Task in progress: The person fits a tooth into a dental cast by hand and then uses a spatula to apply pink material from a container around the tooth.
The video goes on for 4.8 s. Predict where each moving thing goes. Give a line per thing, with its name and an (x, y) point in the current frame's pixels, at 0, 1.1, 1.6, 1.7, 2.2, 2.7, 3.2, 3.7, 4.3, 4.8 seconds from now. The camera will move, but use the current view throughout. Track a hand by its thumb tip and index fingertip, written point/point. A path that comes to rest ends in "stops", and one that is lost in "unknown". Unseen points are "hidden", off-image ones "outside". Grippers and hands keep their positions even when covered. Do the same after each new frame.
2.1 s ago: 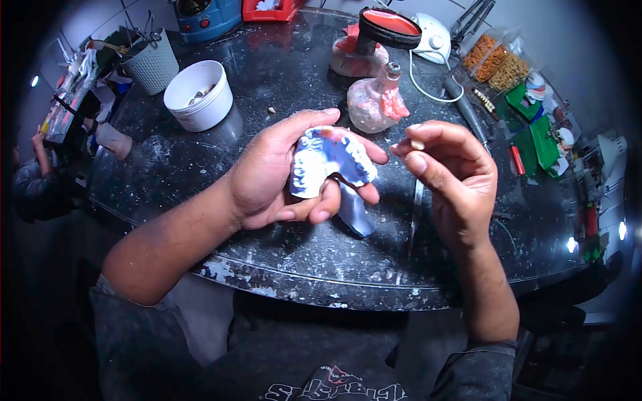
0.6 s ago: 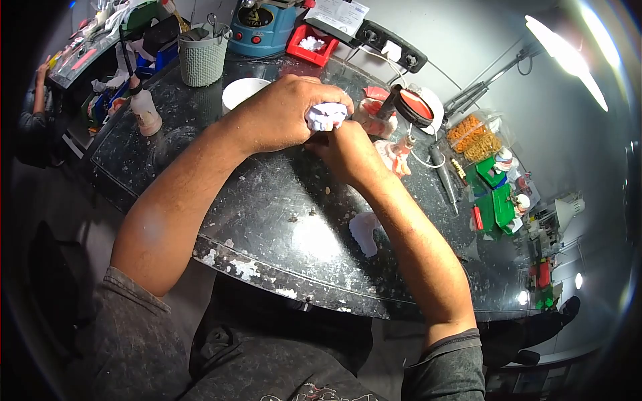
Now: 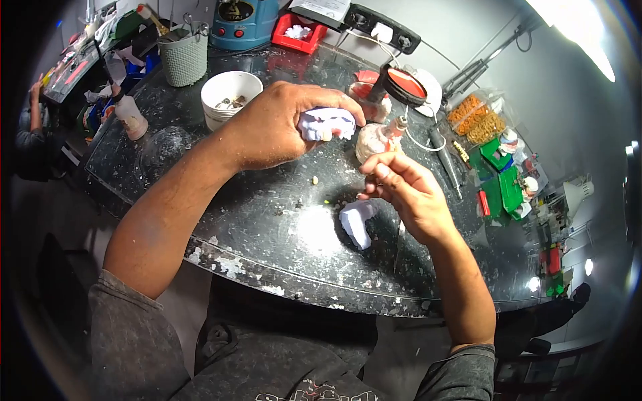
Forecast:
blue upper dental cast with pink wax: (327, 124) (359, 178) (371, 203) (371, 206) (368, 224) (371, 227) (371, 230) (370, 228) (363, 232) (371, 232)
left hand: (334, 133)/(354, 118) (351, 130)/(392, 160) (369, 154)/(398, 182) (376, 165)/(400, 182) (373, 189)/(393, 195) (380, 193)/(398, 199) (375, 201)/(395, 200) (376, 196)/(396, 202) (362, 191)/(387, 219) (392, 206)/(399, 206)
right hand: (381, 165)/(364, 166) (414, 178)/(409, 157) (401, 201)/(410, 188) (391, 210)/(404, 191) (383, 216)/(392, 194) (383, 220)/(386, 195) (384, 222)/(384, 195) (380, 217)/(386, 196) (382, 220)/(383, 196) (382, 219)/(390, 197)

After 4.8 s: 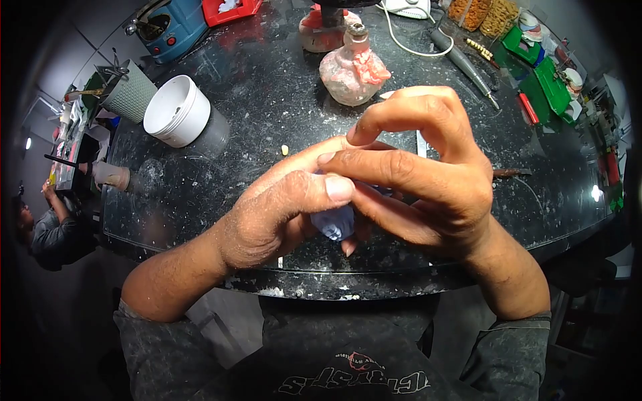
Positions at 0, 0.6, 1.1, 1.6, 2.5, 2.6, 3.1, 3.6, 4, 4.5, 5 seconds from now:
blue upper dental cast with pink wax: (333, 215) (332, 208) (331, 205) (330, 203) (331, 203) (331, 202) (259, 109) (275, 95) (286, 131) (289, 139) (285, 136)
blue lower dental cast: (342, 197) (342, 197) (342, 197) (342, 197) (342, 197) (342, 197) (342, 197) (351, 127) (335, 131) (322, 141) (317, 138)
left hand: (338, 172)/(385, 154) (295, 157)/(379, 161) (295, 160)/(377, 164) (309, 154)/(379, 166) (312, 145)/(379, 171) (309, 143)/(378, 166) (230, 66)/(293, 72) (295, 86)/(296, 65) (239, 70)/(329, 81) (236, 80)/(331, 81) (234, 86)/(331, 84)
right hand: (356, 184)/(339, 155) (355, 184)/(331, 155) (350, 181)/(328, 153) (349, 178)/(326, 150) (349, 184)/(327, 151) (349, 186)/(330, 151) (365, 178)/(347, 102) (386, 114)/(346, 102) (337, 202)/(356, 66) (337, 203)/(346, 92) (333, 204)/(329, 95)

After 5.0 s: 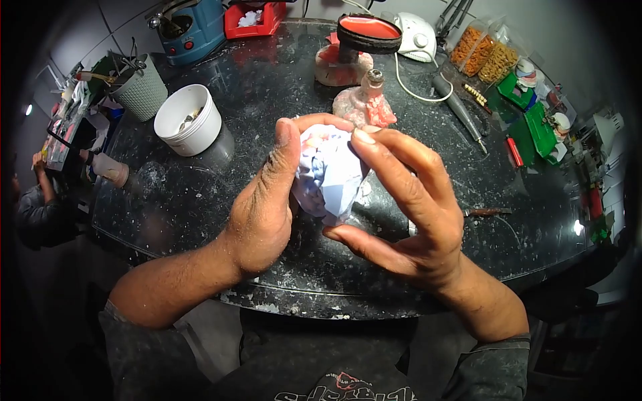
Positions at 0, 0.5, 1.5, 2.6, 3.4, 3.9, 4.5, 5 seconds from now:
blue upper dental cast with pink wax: (310, 168) (306, 169) (311, 183) (349, 134) (344, 137) (344, 141) (340, 144) (330, 139)
left hand: (274, 116)/(353, 126) (273, 108)/(351, 126) (285, 122)/(348, 134) (328, 202)/(346, 111) (324, 192)/(348, 117) (309, 188)/(345, 121) (315, 194)/(345, 125) (309, 192)/(331, 116)
right hand: (340, 232)/(358, 141) (343, 229)/(355, 145) (341, 237)/(361, 137) (373, 189)/(395, 106) (365, 188)/(379, 123) (365, 192)/(376, 128) (362, 196)/(369, 131) (363, 188)/(371, 134)

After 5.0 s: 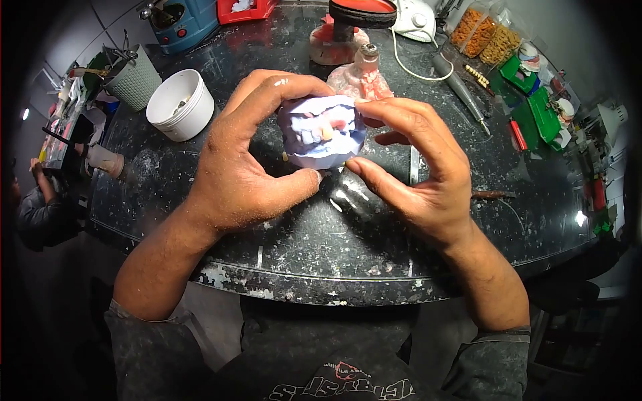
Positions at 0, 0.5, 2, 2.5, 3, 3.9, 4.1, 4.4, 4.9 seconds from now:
blue upper dental cast with pink wax: (321, 113) (314, 123) (310, 124) (312, 123) (319, 108) (319, 87) (323, 85) stops
blue lower dental cast: (324, 151) (315, 157) (312, 160) (313, 159) (323, 142) (329, 115) (331, 115) (332, 117) (334, 120)
left hand: (300, 170)/(321, 90) (291, 169)/(332, 105) (315, 178)/(324, 100) (322, 182)/(331, 101) (315, 164)/(328, 84) (325, 134)/(316, 79) (330, 140)/(318, 76) (330, 141)/(318, 76) (330, 145)/(323, 69)
right hand: (358, 165)/(364, 106) (359, 164)/(362, 116) (360, 159)/(357, 115) (361, 159)/(358, 115) (364, 155)/(367, 97) (354, 160)/(371, 93) (358, 155)/(371, 97) (361, 154)/(373, 97) (363, 157)/(376, 97)

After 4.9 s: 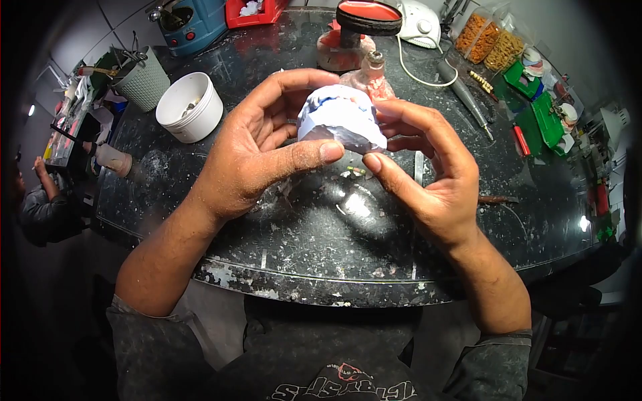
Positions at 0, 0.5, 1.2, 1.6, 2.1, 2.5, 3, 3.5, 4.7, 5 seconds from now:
blue upper dental cast with pink wax: (335, 94) (337, 100) (335, 104) (336, 102) (336, 102) (331, 95) (260, 46) (267, 57) (348, 122) (352, 132)
blue lower dental cast: (342, 125) (342, 130) (341, 133) (340, 133) (340, 133) (337, 128) (279, 66) (283, 80) (353, 155) (357, 164)
left hand: (338, 149)/(332, 76) (329, 161)/(337, 79) (327, 162)/(339, 89) (330, 166)/(336, 77) (332, 163)/(330, 69) (325, 157)/(329, 83) (275, 95)/(265, 35) (277, 100)/(274, 44) (356, 181)/(343, 107) (357, 188)/(349, 114)
right hand: (369, 161)/(382, 104) (368, 164)/(380, 108) (366, 166)/(380, 109) (365, 168)/(377, 109) (366, 167)/(378, 108) (366, 164)/(379, 103) (344, 139)/(326, 123) (314, 139)/(309, 133) (405, 145)/(400, 124) (395, 141)/(390, 118)

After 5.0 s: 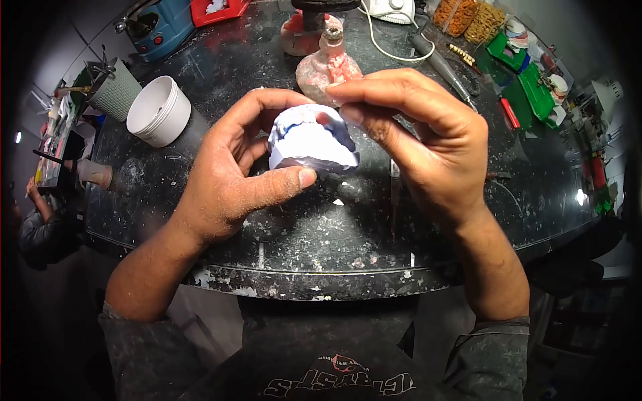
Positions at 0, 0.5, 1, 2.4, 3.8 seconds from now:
left hand: (313, 175)/(305, 96) (316, 184)/(311, 109) (315, 183)/(313, 109) unknown
right hand: (353, 118)/(342, 93) (341, 129)/(343, 115) (347, 133)/(340, 120) (345, 131)/(332, 112) (335, 138)/(338, 123)

